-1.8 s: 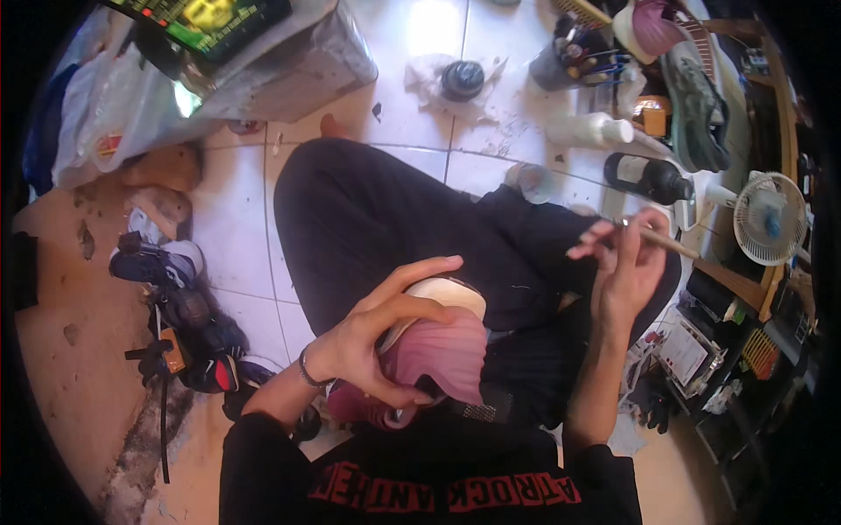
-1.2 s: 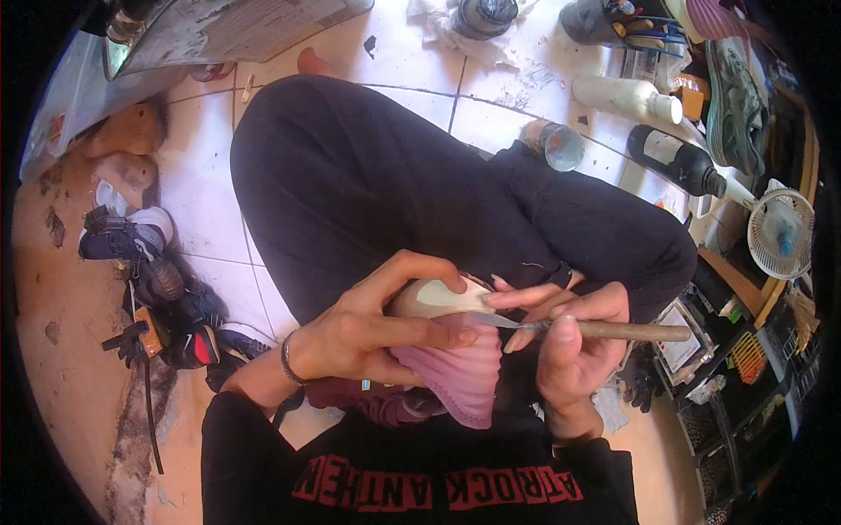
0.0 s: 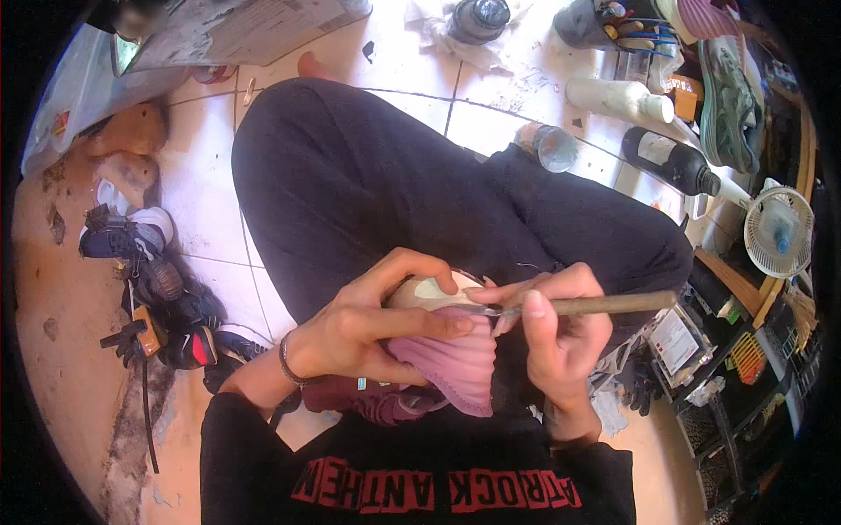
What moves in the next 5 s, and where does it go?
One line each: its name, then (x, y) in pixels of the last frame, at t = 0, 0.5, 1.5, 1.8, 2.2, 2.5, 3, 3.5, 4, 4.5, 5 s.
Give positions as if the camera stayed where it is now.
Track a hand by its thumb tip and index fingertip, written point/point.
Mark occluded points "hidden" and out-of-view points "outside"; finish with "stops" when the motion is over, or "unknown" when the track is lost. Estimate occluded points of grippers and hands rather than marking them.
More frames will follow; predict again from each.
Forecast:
pink sneaker with white sole: (428, 352) (426, 354) (428, 353) (427, 353) (429, 350) (430, 351) (429, 352) (428, 353) (434, 355) (437, 359) (436, 377)
left hand: (432, 372)/(468, 328) (431, 379)/(470, 330) (427, 377)/(471, 328) (426, 376)/(472, 327) (429, 376)/(475, 323) (428, 378)/(474, 325) (426, 376)/(474, 326) (427, 387)/(470, 334) (426, 384)/(468, 339) (422, 390)/(466, 353) (423, 406)/(468, 376)
right hand: (513, 299)/(513, 305) (522, 301)/(524, 304) (539, 285)/(531, 295) (527, 287)/(524, 295) (522, 284)/(526, 296) (544, 283)/(541, 295) (519, 292)/(524, 300) (521, 288)/(526, 297) (504, 293)/(511, 301) (526, 293)/(527, 304) (544, 292)/(533, 275)

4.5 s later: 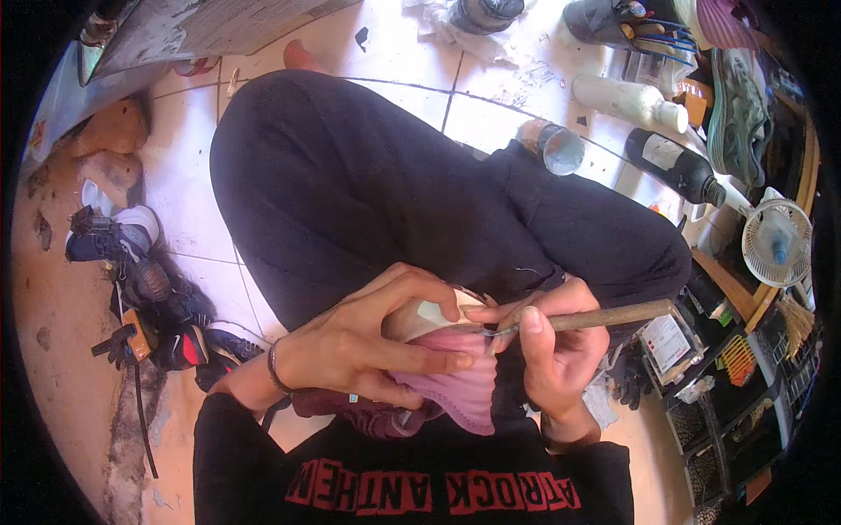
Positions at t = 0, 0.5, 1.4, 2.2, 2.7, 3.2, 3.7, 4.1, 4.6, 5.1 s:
pink sneaker with white sole: (434, 373) (438, 417) outside outside outside outside outside (502, 513) (503, 517) (503, 504)
wooden-handled palette knife: (565, 322) (582, 320) (616, 453) (607, 486) (625, 498) (625, 486) (622, 481) (581, 449) (617, 471) (621, 489)
left hand: (418, 401)/(464, 369) (419, 417)/(466, 392) outside outside outside outside outside outside/(459, 466) (474, 436)/(453, 431) (505, 468)/(513, 436)
right hand: (528, 309)/(528, 318) (547, 311)/(536, 292) (622, 464)/(587, 445) (599, 516)/(591, 460) (622, 522)/(612, 478) (612, 512)/(609, 462) (603, 503)/(607, 458) (529, 479)/(552, 453) (602, 477)/(586, 465) (604, 503)/(587, 484)

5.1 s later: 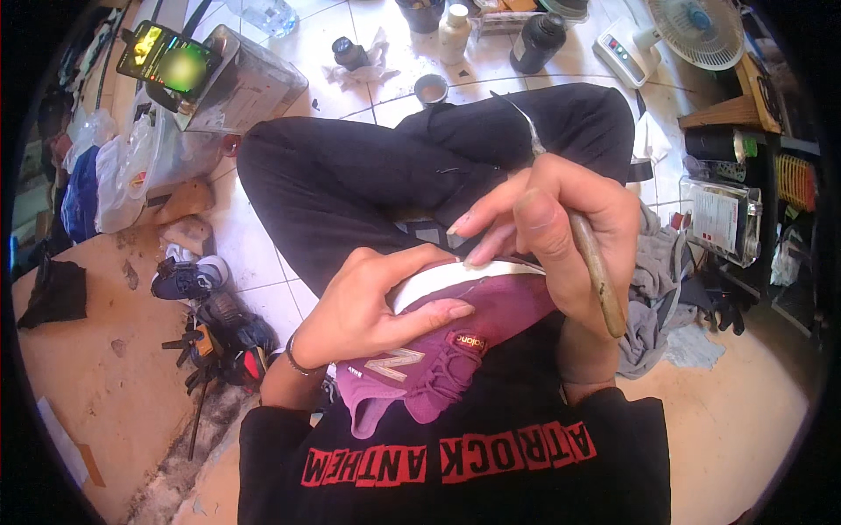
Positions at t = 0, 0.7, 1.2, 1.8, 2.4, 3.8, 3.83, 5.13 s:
pink sneaker with white sole: (440, 335) (438, 321) (403, 271) (430, 43) outside outside stops
pink sneaker with white sole: outside outside outside outside outside (343, 202) stops
gray sneaker with light blue sole: (565, 7) (565, 7) (565, 7) (565, 7) hidden (378, 162) (378, 178) (484, 263)
wooden-handled palette knife: (568, 210) (618, 166) (585, 184) (562, 119) outside (674, 66) (678, 75) (636, 196)
left hand: (462, 315)/(457, 272) (442, 302)/(437, 263) (391, 235)/(392, 203) (341, 29)/(365, 24) outside (310, 380)/(175, 196) (324, 386)/(188, 202) (409, 426)/(406, 300)
right hand: (500, 202)/(506, 231) (636, 144)/(555, 173) (564, 170)/(543, 179) (490, 141)/(519, 119) outside (606, 85)/(545, 15) (598, 98)/(549, 33) (577, 245)/(562, 239)

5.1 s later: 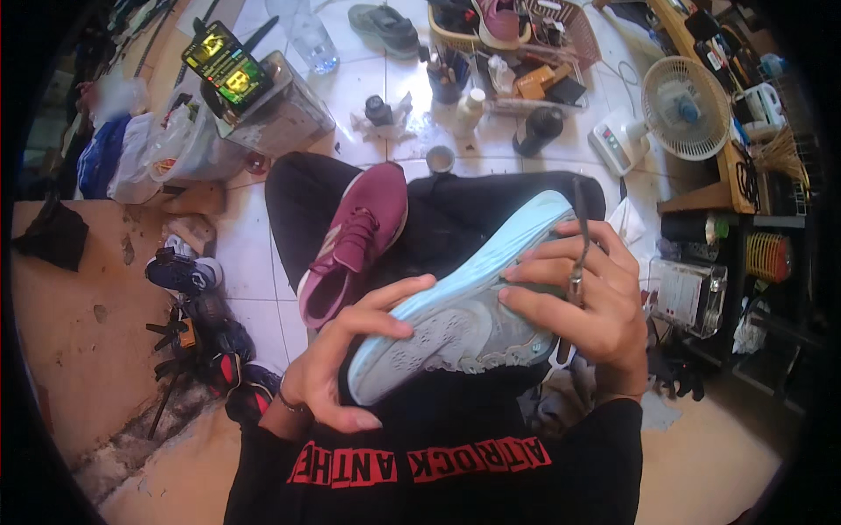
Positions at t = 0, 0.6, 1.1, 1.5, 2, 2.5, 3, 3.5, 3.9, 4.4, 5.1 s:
gray sneaker with light blue sole: (460, 308) (501, 322) (493, 327) (493, 347) (443, 362) (433, 359) (447, 365) (419, 357) (434, 379) (435, 385) (432, 387)
wooden-handled palette knife: (578, 269) (541, 398) (612, 287) (625, 265) (579, 286) (549, 275) (531, 262) (591, 334) (611, 333) (611, 343) (603, 347)
left hand: (387, 419)/(403, 319) (476, 373)/(488, 276) (466, 341)/(486, 284) (390, 365)/(457, 269) (449, 360)/(414, 302) (443, 378)/(399, 267) (450, 391)/(416, 259) (382, 279)/(409, 253) (430, 368)/(404, 279) (436, 375)/(400, 284) (433, 381)/(397, 293)
right hand: (531, 301)/(518, 295) (525, 371)/(528, 358) (540, 331)/(531, 316) (559, 301)/(556, 286) (514, 324)/(503, 301) (491, 325)/(482, 300) (488, 310)/(481, 287) (528, 352)/(551, 278) (482, 361)/(521, 336) (481, 370)/(525, 348) (482, 364)/(503, 347)

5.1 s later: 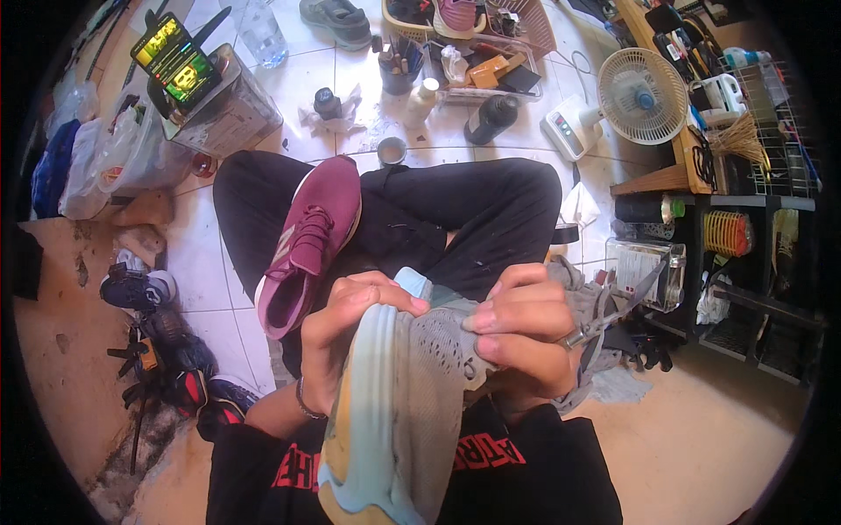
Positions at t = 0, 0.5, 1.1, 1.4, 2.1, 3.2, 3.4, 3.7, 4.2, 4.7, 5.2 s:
gray sneaker with light blue sole: (407, 387) (412, 382) (422, 380) (420, 381) (436, 356) (402, 407) (398, 383) (364, 342) (378, 326) (395, 280) (430, 260)
wooden-handled palette knife: (585, 332) (586, 324) (575, 324) (601, 323) (606, 300) (582, 332) (583, 319) (554, 285) (530, 255) (476, 249) (504, 237)
left hand: (411, 383)/(368, 297) (407, 379)/(372, 302) (413, 424)/(360, 323) (412, 427)/(358, 324) (418, 366)/(372, 370) (396, 400)/(338, 392) (380, 385)/(335, 355) (354, 359)/(340, 260) (390, 365)/(382, 258) (404, 340)/(384, 227) (425, 351)/(405, 200)
right hand: (461, 360)/(484, 343) (474, 358)/(503, 335) (462, 354)/(475, 340) (514, 359)/(523, 337) (518, 366)/(530, 306) (491, 379)/(486, 352) (472, 352)/(486, 330) (460, 301)/(469, 280) (468, 309)/(468, 264) (442, 267)/(436, 242) (469, 233)/(467, 222)

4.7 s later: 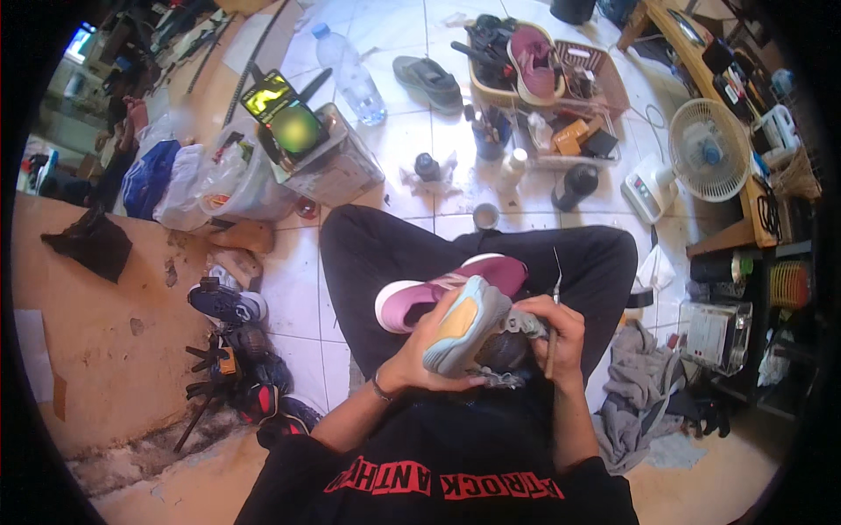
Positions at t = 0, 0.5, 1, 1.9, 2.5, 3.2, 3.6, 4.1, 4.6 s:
gray sneaker with light blue sole: (480, 335) (512, 321) (506, 311) (463, 277) (473, 302) (455, 303) (455, 304) (475, 288) (488, 286)
wooden-handled palette knife: (553, 312) (578, 304) (560, 314) (551, 298) (570, 318) (579, 319) (576, 313) (573, 337) (565, 344)
left hand: (480, 387)/(476, 289) (497, 397)/(495, 268) (488, 378)/(483, 254) (428, 292)/(444, 231) (421, 291)/(447, 243) unknown
right hand: (522, 326)/(519, 304) (547, 299)/(547, 289) (532, 303)/(531, 293) (522, 300)/(519, 262) (524, 322)/(535, 275) (532, 333)/(534, 281) (522, 319)/(530, 289) (498, 404)/(521, 352) (497, 401)/(516, 375)

